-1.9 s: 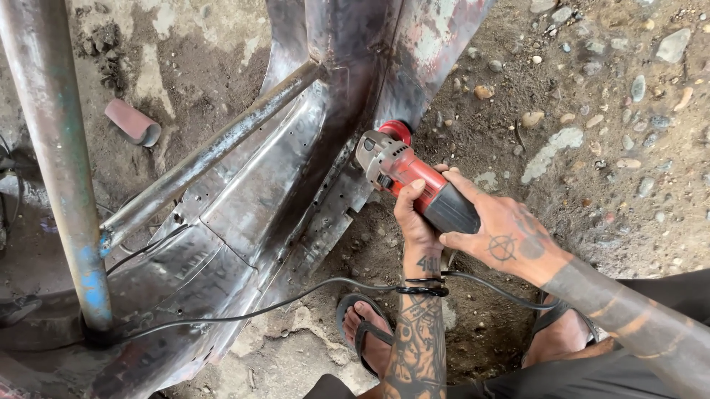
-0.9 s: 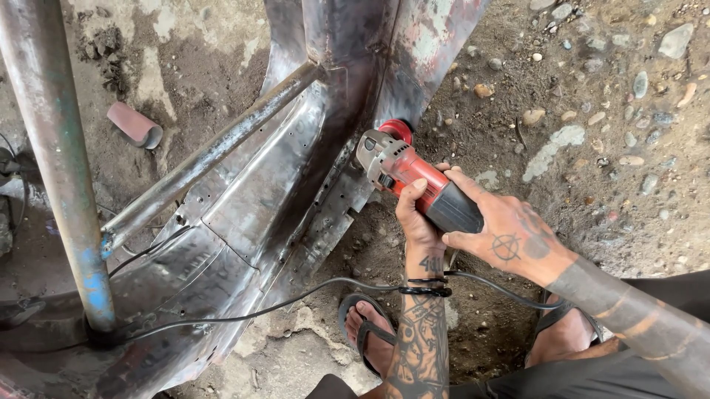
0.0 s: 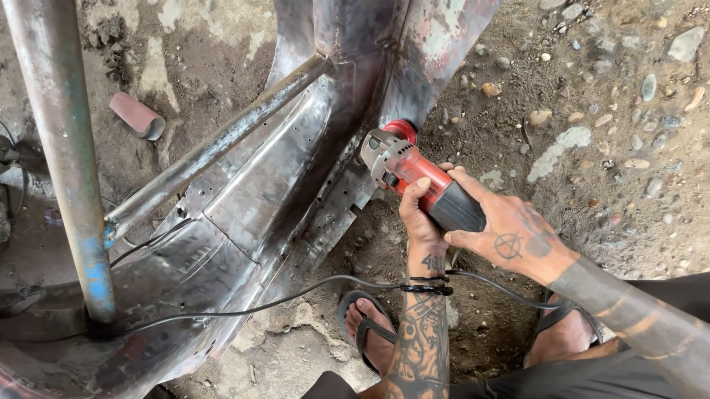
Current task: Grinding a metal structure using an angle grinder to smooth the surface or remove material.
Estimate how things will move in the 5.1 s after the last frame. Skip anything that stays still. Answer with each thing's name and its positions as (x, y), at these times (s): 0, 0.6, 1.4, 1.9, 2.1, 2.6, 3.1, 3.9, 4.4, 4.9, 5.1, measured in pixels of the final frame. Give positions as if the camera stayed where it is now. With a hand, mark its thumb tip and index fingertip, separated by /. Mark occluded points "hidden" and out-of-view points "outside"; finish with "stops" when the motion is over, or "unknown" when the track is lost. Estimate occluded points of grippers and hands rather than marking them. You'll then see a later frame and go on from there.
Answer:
red and black angle grinder: (422, 177) (424, 178) (394, 199) (397, 195) (408, 189) (417, 179) (418, 180) (416, 182) (418, 184) (420, 184) (424, 184)
left hand: (431, 183)/(449, 163) (434, 184)/(450, 166) (402, 206)/(412, 184) (411, 196)/(416, 179) (420, 187)/(425, 174) (432, 178)/(439, 166) (434, 180)/(435, 170) (422, 185)/(434, 175) (423, 190)/(434, 177) (425, 188)/(438, 175) (430, 188)/(442, 175)
right hand: (451, 240)/(454, 165) (454, 241)/(460, 167) (427, 255)/(423, 190) (421, 255)/(427, 192) (427, 249)/(438, 187) (440, 242)/(454, 177) (442, 238)/(454, 175) (439, 241)/(448, 177) (447, 240)/(452, 175) (452, 240)/(458, 177) (453, 242)/(459, 179)

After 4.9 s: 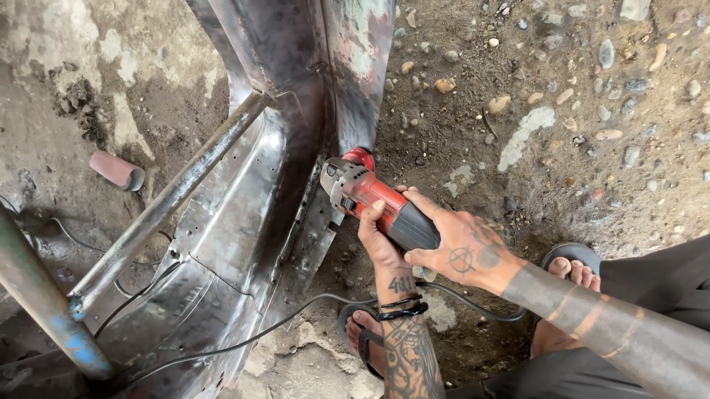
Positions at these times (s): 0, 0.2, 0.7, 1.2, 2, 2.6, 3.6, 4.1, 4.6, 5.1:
left hand: (386, 203)/(400, 185) (390, 202)/(403, 185) (391, 201)/(404, 185) (398, 201)/(402, 188) stops

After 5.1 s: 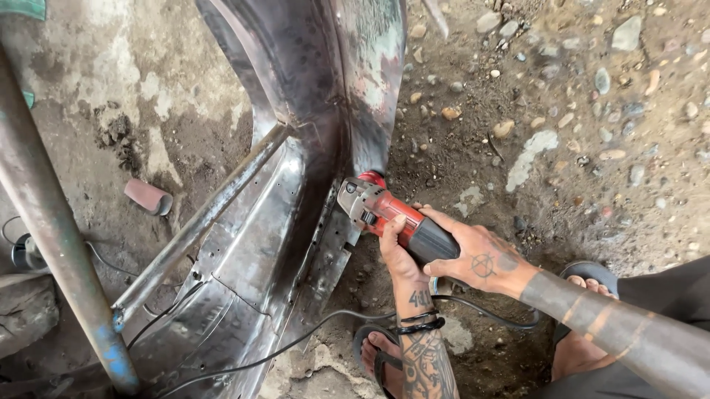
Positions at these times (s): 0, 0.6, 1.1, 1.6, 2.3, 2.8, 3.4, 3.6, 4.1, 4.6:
red and black angle grinder: (396, 215) (394, 222) (393, 220) (379, 243) (391, 260) (388, 249) (393, 235) (392, 235) (395, 229) (396, 227)
left hand: (410, 216)/(415, 205) (408, 214)/(405, 208) (405, 217)/(405, 209) (400, 233)/(386, 223) (422, 260)/(400, 244) (414, 254)/(400, 244) (420, 240)/(400, 229) (415, 241)/(397, 230) (422, 237)/(398, 225) (421, 238)/(401, 226)
right hand: (423, 270)/(423, 211) (425, 272)/(423, 215) (423, 274)/(423, 210) (436, 302)/(404, 224) (435, 316)/(415, 250) (435, 304)/(416, 242) (440, 287)/(423, 230) (440, 285)/(425, 228) (444, 281)/(427, 226) (449, 275)/(430, 219)

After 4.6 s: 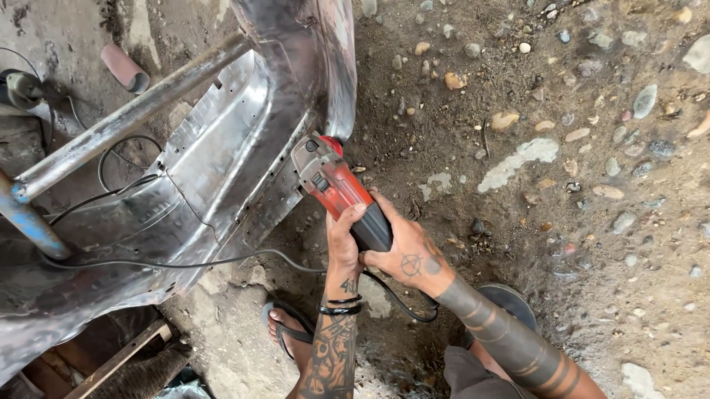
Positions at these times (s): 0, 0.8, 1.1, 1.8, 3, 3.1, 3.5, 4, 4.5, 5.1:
left hand: (363, 210)/(354, 190) (364, 206)/(354, 187) (364, 205)/(354, 188) (365, 198)/(354, 183) (363, 197)/(356, 179) (369, 188)/(360, 173) (360, 194)/(355, 182) (362, 198)/(354, 184) stops
right hand: (363, 258)/(376, 195) (367, 257)/(375, 195) (370, 255)/(377, 192) (373, 249)/(381, 187) (370, 246)/(379, 183) (373, 243)/(381, 178) (369, 249)/(374, 189) (375, 245)/(382, 184) stops

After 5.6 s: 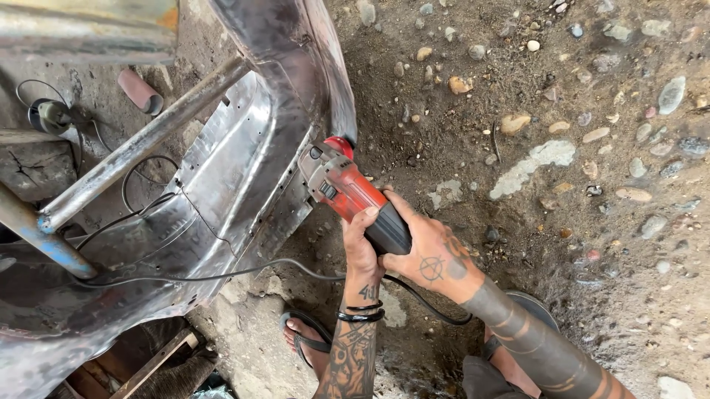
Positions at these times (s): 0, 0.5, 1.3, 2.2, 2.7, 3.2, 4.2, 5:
left hand: (376, 205)/(366, 187) (375, 208)/(364, 190) (371, 210)/(367, 192) (380, 207)/(371, 185) (381, 215)/(373, 187) stops

